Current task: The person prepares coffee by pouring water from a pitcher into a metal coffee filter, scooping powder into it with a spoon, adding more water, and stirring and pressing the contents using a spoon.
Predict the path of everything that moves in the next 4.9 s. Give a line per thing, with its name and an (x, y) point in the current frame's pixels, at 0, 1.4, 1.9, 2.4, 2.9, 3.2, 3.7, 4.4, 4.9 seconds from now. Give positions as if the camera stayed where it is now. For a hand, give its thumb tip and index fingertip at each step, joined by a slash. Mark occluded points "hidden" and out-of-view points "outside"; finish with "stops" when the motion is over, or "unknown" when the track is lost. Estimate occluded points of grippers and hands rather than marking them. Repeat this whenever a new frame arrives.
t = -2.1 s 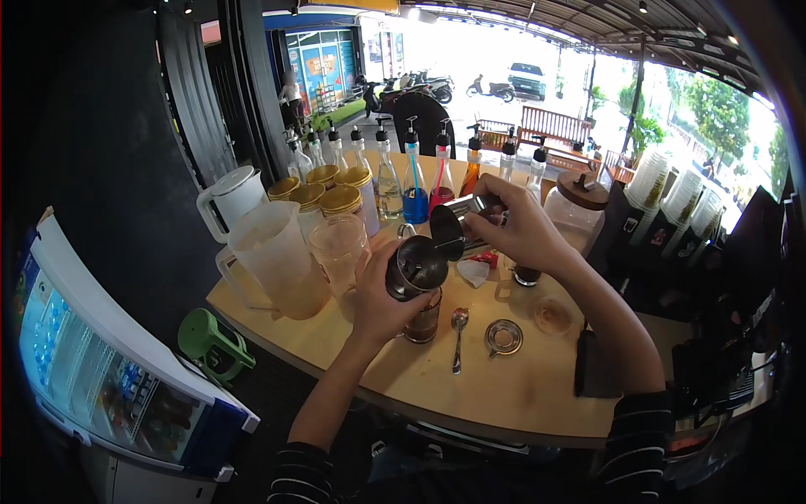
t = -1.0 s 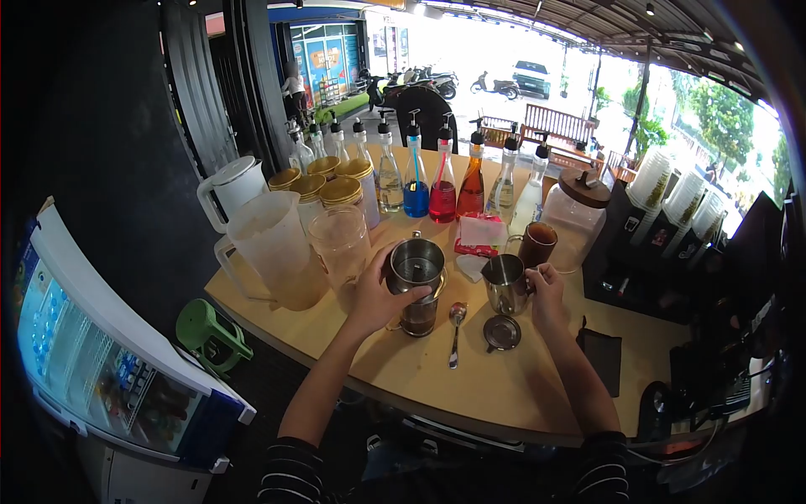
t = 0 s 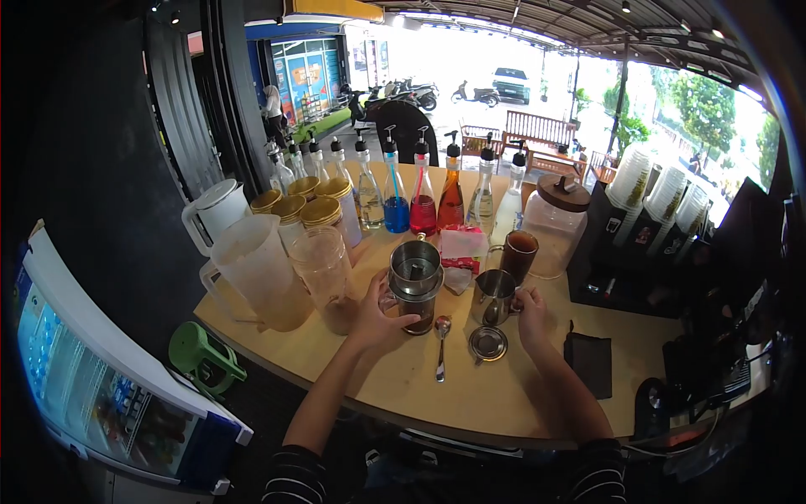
small steel pitcher: (494, 297) (477, 292) stops
clear plastic powder jar: (324, 273) (342, 275) (340, 277) (343, 280) (346, 280) (345, 270) (354, 261) (342, 251) (344, 254)
white plastic scoop: hidden hidden hidden hidden hidden (338, 277) (348, 262) (456, 238) (465, 249)
left hand: (417, 318)/(388, 268) (355, 308)/(329, 260) (352, 307)/(326, 261) (355, 308)/(329, 261) (355, 308)/(329, 262) (355, 305)/(329, 258) (363, 302)/(333, 249) (365, 290)/(344, 259) (367, 293)/(342, 261)
right hand: (517, 290)/(520, 296) (336, 289)/(341, 287) (347, 296)/(353, 286) (342, 302)/(352, 298) (347, 294)/(344, 293) (352, 273)/(345, 277) (382, 262)/(373, 261) (484, 253)/(478, 244) (492, 269)/(485, 254)

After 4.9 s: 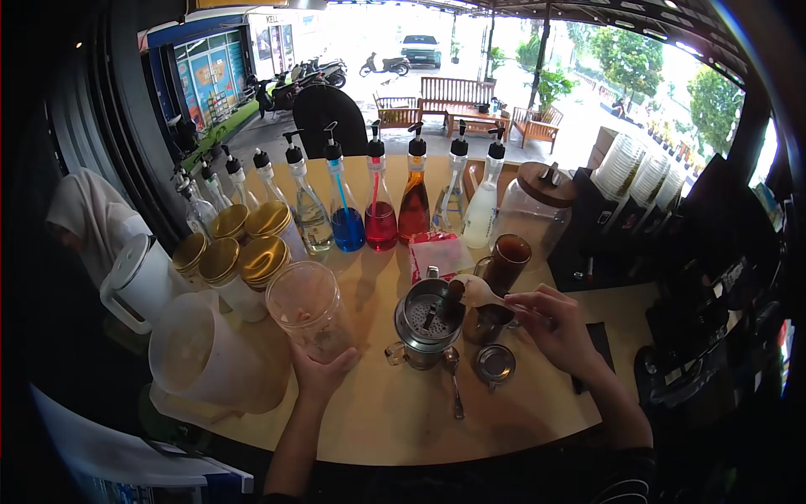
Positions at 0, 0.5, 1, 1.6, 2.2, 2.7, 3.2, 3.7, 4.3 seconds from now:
white plastic scoop: (481, 294) (482, 287) (464, 281) (461, 279) (453, 284) (299, 307) hidden hidden hidden
left hand: (353, 352)/(306, 314) (354, 351)/(305, 312) (352, 352)/(307, 314) (353, 351)/(307, 313) (354, 351)/(306, 313) (347, 352)/(292, 319) (326, 354)/(278, 320) (413, 372)/(384, 348) (374, 382)/(369, 363)
right hand: (519, 314)/(508, 297) (514, 308)/(504, 293) (499, 303)/(488, 288) (496, 305)/(486, 288) (492, 309)/(480, 289) (346, 298)/(329, 294) (366, 303)/(345, 292) (516, 308)/(517, 295) (517, 307)/(512, 312)

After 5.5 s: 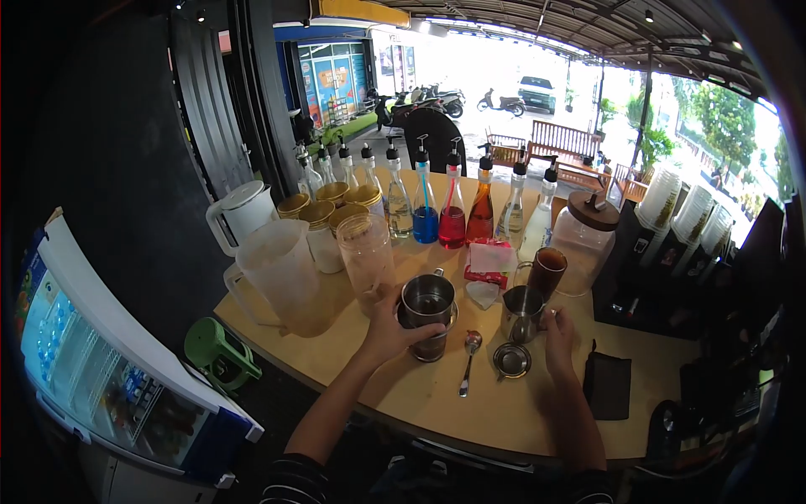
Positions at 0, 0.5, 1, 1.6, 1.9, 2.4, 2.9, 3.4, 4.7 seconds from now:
small steel pitcher: (521, 314) (495, 278) (463, 259) (445, 250) (444, 248) (451, 244) (452, 239) (453, 243) (351, 319)
left hand: (443, 329)/(422, 285) (440, 330)/(423, 285) (440, 328)/(425, 280) (441, 320)/(427, 275) (442, 320)/(426, 275) (442, 320)/(427, 274) (442, 321)/(428, 275) (441, 319)/(427, 275) (242, 252)/(257, 249)
right hand: (546, 308)/(543, 314) (520, 260)/(532, 259) (470, 250)/(486, 243) (444, 245)/(457, 236) (441, 245)/(453, 233) (447, 244)/(457, 231) (450, 235)/(461, 225) (454, 231)/(469, 225) (374, 294)/(382, 300)

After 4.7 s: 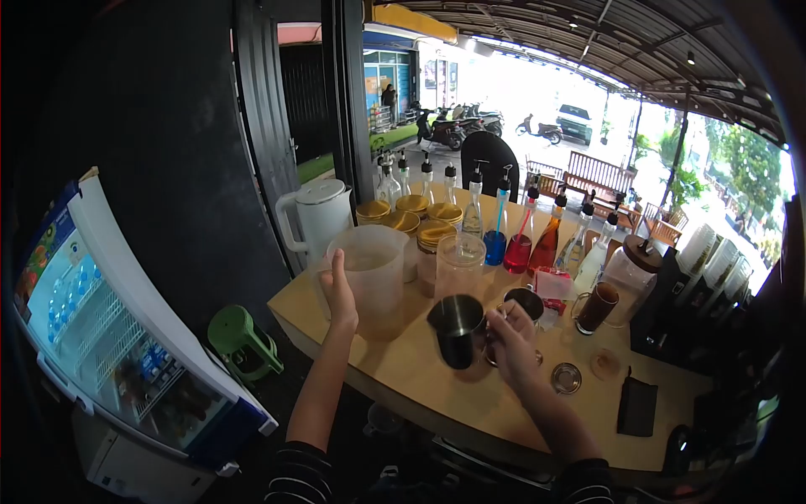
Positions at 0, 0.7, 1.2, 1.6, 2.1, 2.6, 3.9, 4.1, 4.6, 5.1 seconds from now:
small steel pitcher: (458, 330) (401, 341) (391, 337) (390, 337) (389, 337) (389, 337) (391, 337) (393, 339) (427, 350) (571, 318)
large translucent plastic jug: (366, 280) (332, 280) (331, 285) (327, 284) (324, 282) (323, 280) (348, 274) stops
left hand: (339, 252)/(348, 251) (328, 255)/(331, 236) (336, 275)/(338, 249) (338, 278)/(339, 250) (332, 275)/(334, 247) (331, 271)/(331, 245) (311, 249)/(317, 236) (311, 245)/(320, 236) (365, 318)/(352, 292) (521, 333)/(496, 285)
right hand: (491, 310)/(496, 316) (426, 336)/(432, 343) (410, 336)/(417, 343) (409, 336)/(416, 343) (409, 337)/(417, 344) (409, 337)/(417, 343) (411, 338)/(414, 346) (413, 339)/(416, 348) (459, 343)/(464, 349) (602, 304)/(605, 303)

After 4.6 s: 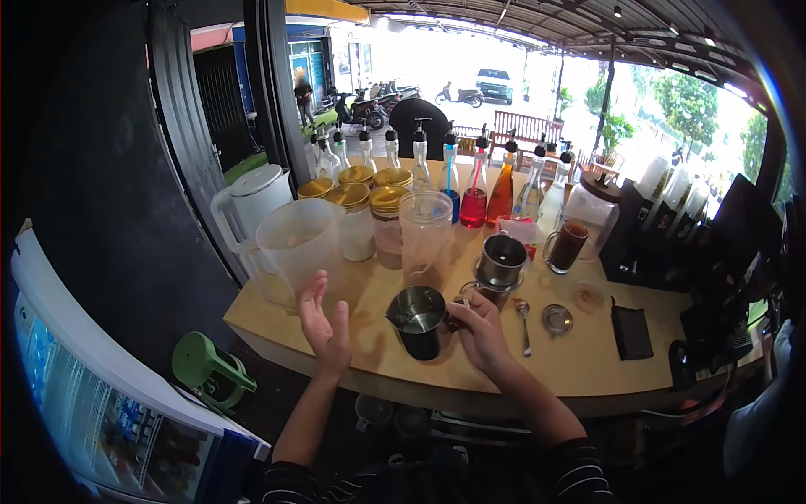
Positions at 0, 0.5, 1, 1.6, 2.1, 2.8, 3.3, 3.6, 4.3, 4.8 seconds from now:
small steel pitcher: (419, 321) (597, 224) (577, 191) (565, 184) (561, 185) (560, 188) (565, 192) (576, 227) (559, 260) (556, 260)
left hand: (341, 302)/(319, 276) (510, 280)/(470, 236) (514, 286)/(489, 252) stops
right hand: (452, 304)/(460, 309) (591, 232)/(594, 230) (573, 202)/(580, 204) (560, 199)/(569, 200) (556, 197)/(571, 202) (560, 199)/(573, 202) (570, 199)/(578, 202) (583, 236)/(591, 238) (565, 265)/(569, 269) (536, 334)/(525, 331)

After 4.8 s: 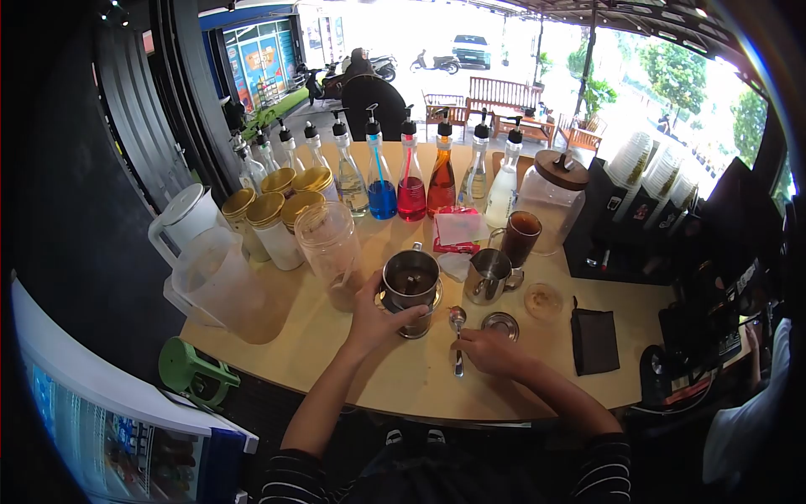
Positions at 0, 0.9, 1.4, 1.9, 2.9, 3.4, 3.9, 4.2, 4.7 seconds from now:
metal spoon: (458, 340) (425, 261) (419, 259) (420, 261) (431, 258) (433, 258) (431, 262) (426, 254) (419, 256)
left hand: (426, 310)/(403, 270) (426, 310)/(402, 269) (427, 310)/(403, 268) (427, 310)/(404, 267) (439, 299)/(399, 257) (424, 300)/(396, 244) (418, 306)/(408, 243) stops
right hand: (469, 351)/(458, 348) (436, 257)/(432, 252) (429, 263)/(423, 259) (428, 263)/(423, 261) (424, 267)/(420, 262) (446, 262)/(431, 264) (437, 259)/(432, 263) (426, 265)/(420, 265) (418, 256)/(418, 256)

